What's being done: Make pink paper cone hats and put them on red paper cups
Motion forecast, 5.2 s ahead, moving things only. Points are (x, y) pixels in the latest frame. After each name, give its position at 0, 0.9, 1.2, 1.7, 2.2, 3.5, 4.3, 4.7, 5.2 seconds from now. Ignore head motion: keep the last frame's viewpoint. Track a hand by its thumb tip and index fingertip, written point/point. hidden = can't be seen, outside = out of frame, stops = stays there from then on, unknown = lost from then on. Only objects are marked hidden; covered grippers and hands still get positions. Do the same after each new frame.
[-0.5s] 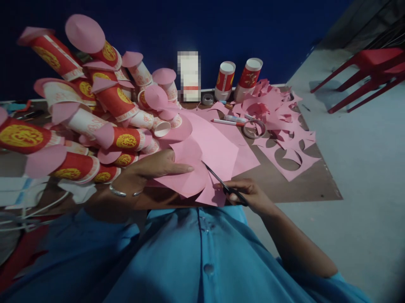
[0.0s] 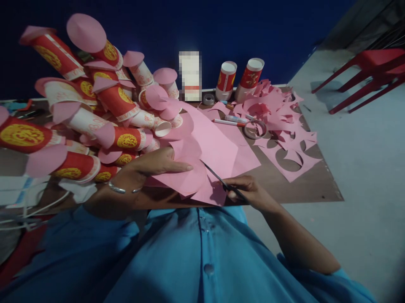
black-handled scissors: (223, 183) (222, 183) (221, 183) (221, 183) (222, 180) (226, 174) (216, 180) (204, 189) (201, 181)
pink paper sheet with cut edges: (202, 158) (202, 160) (203, 160) (203, 162) (204, 160) (212, 159) (208, 160) stops
left hand: (191, 170)/(166, 167) (191, 173)/(170, 169) (191, 175)/(170, 169) (193, 174)/(175, 170) (194, 171)/(179, 164) (199, 155)/(193, 157) unknown
right hand: (225, 194)/(214, 188) (225, 196)/(215, 190) (225, 195)/(215, 191) (224, 195)/(214, 189) (225, 191)/(216, 185) (228, 188)/(219, 178) (216, 193)/(206, 186) (201, 200)/(196, 195) (203, 190)/(200, 184)

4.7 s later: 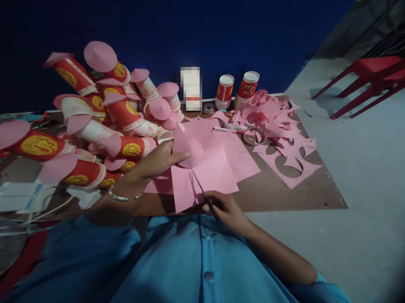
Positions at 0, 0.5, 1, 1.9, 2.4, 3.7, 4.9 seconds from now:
black-handled scissors: (204, 195) (202, 188) (208, 190) (210, 182) (209, 177) (211, 178) (212, 180)
pink paper sheet with cut edges: (205, 167) (206, 168) (202, 166) (202, 168) (202, 170) (201, 172) (200, 176)
left hand: (194, 155)/(194, 146) (197, 164)/(190, 162) (193, 162)/(190, 157) (188, 164)/(189, 161) (191, 166)/(192, 159) (193, 168)/(193, 162) (191, 167)/(192, 163)
right hand: (201, 206)/(197, 201) (203, 197)/(201, 191) (207, 198)/(204, 191) (206, 189)/(204, 185) (204, 186)/(203, 178) (208, 184)/(205, 181) (210, 186)/(206, 186)

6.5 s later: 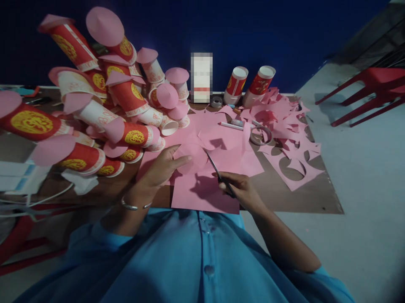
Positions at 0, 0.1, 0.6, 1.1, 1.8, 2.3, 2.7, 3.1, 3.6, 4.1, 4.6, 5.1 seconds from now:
black-handled scissors: (219, 176) (219, 176) (219, 175) (219, 175) (223, 162) (222, 155) (225, 135) (234, 132) (219, 140) (211, 150) stops
pink paper circle: hidden hidden hidden hidden (190, 151) (192, 145) (201, 143) (210, 135) (198, 136) (194, 137) (190, 138) (191, 138)
right hand: (216, 184)/(211, 176) (215, 185)/(211, 175) (218, 185)/(212, 177) (217, 185)/(212, 175) (220, 169)/(214, 163) (220, 157)/(215, 154) (212, 144)/(216, 135) (223, 138)/(227, 131) (210, 146)/(212, 139) (204, 157)/(206, 151) stops

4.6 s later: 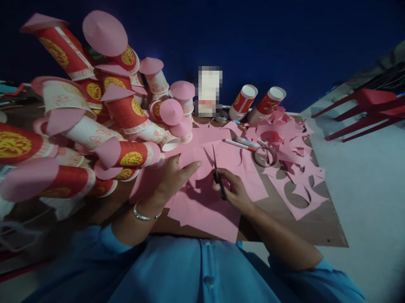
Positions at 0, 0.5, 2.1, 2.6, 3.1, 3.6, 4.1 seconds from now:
left hand: (202, 159)/(197, 159) (203, 160)/(199, 155) (199, 157)/(193, 155) (198, 157)/(193, 156) (196, 155)/(191, 154) stops

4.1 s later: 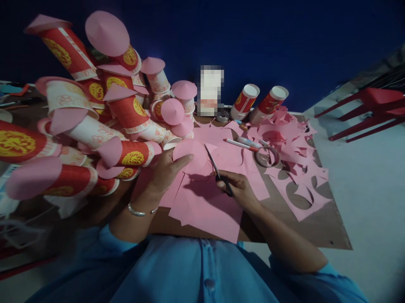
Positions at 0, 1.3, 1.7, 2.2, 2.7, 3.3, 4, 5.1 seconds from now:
left hand: (194, 153)/(191, 153) (196, 155)/(194, 151) (197, 155)/(194, 151) (196, 154)/(192, 150) (195, 151)/(192, 148) (194, 150)/(191, 147) (200, 158)/(197, 153) (200, 158)/(197, 158)

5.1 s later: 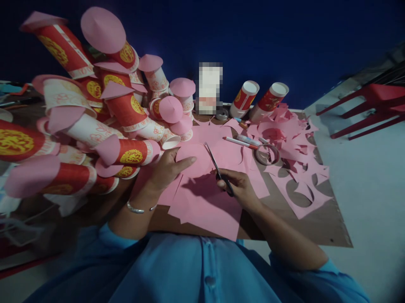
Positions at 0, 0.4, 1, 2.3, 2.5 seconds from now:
left hand: (198, 156)/(195, 157) (197, 155)/(194, 154) (195, 153)/(193, 150) stops

